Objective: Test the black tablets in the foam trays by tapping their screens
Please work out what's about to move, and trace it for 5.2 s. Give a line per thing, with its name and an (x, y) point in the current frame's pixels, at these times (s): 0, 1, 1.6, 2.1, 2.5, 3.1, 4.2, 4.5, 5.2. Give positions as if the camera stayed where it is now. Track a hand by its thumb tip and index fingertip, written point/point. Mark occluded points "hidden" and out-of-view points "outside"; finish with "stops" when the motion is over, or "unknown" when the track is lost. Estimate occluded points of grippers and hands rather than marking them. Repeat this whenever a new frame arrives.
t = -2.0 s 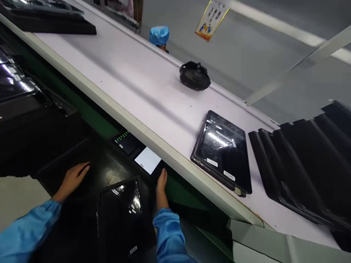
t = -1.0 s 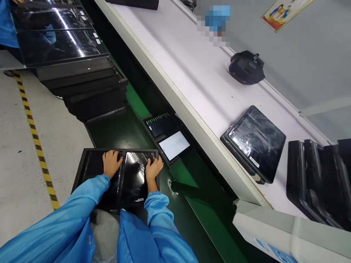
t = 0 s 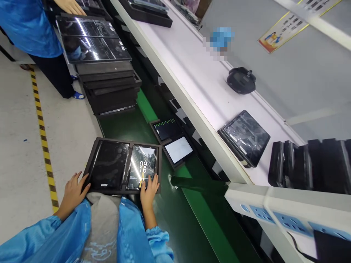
left hand: (88, 183)/(87, 174) (92, 182)/(92, 173) (94, 180)/(92, 171) (94, 180)/(93, 171) (93, 181)/(92, 170) (90, 183)/(89, 173) (91, 181)/(88, 169) (91, 177)/(86, 167) (94, 173)/(93, 166)
right hand: (145, 182)/(147, 175) (141, 156)/(142, 151) (123, 153)/(128, 150) (124, 156)/(129, 150) (140, 185)/(140, 179) (142, 187)/(141, 180) (130, 189)/(129, 184) (133, 179)/(132, 174) (121, 151)/(129, 148)

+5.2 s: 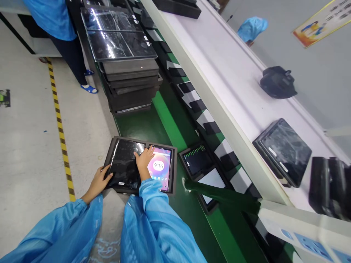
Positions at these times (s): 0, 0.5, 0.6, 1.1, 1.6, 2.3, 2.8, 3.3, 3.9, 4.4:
black foam tablet tray: (140, 167) (142, 166) (141, 166) (136, 165) (134, 164) (134, 162) (134, 161) (134, 162) (136, 161) (138, 159)
black tablet with white label: (126, 164) (126, 161) (125, 162) (121, 160) (119, 158) (120, 157) (120, 157) (120, 158) (122, 157) (125, 155)
left hand: (111, 172)/(110, 165) (112, 169)/(111, 163) (113, 169)/(112, 163) (97, 160)/(105, 158) (100, 146)/(106, 145) (115, 142)/(119, 137) unknown

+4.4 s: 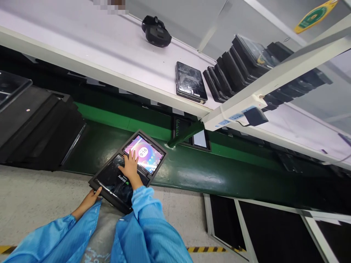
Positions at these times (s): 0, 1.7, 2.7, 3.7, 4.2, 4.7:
black foam tablet tray: (128, 171) (125, 157) (128, 152) (126, 152) (123, 155) (125, 155)
black tablet with white label: (116, 183) (114, 159) (115, 151) (114, 150) stops
right hand: (121, 167)/(125, 157) (158, 160)/(158, 159) (155, 145)/(158, 141) (156, 149)/(157, 150) (157, 163)/(155, 168) (159, 162)/(154, 171)

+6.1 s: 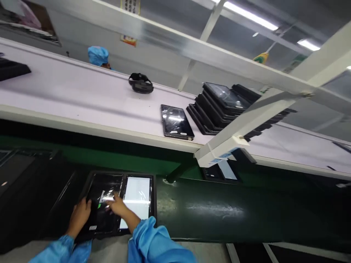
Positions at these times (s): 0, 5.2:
black foam tablet tray: (118, 204) (125, 216)
black tablet with white label: (103, 202) (95, 222)
left hand: (88, 202)/(89, 195) (80, 218)/(82, 211)
right hand: (107, 198)/(110, 191) (158, 235)/(157, 230)

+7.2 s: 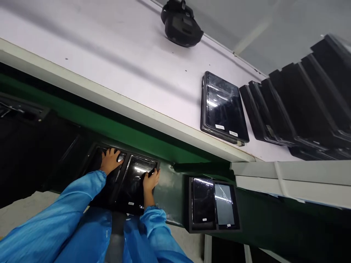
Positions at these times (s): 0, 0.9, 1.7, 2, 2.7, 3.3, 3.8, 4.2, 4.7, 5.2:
right hand: (148, 174)/(155, 168) (148, 175)/(154, 169) (147, 174)/(155, 169) (141, 186)/(149, 178) (131, 206)/(128, 198) (124, 170)/(125, 164) (115, 166)/(120, 161) stops

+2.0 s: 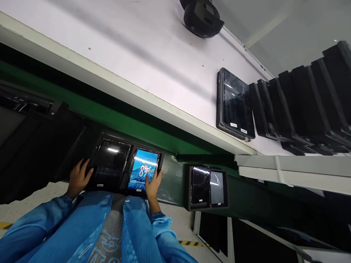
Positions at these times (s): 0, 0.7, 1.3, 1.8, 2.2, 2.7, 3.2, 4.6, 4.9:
left hand: (91, 169)/(88, 159) (93, 185)/(97, 175) (96, 172)/(95, 162) (96, 173)/(88, 162) (97, 171)/(88, 162) (97, 171)/(88, 162) (97, 172)/(88, 163) (114, 145)/(116, 142) (115, 145)/(118, 142)
right hand: (148, 175)/(155, 168) (140, 193)/(137, 186) (133, 162)/(133, 156) (123, 158)/(127, 153) stops

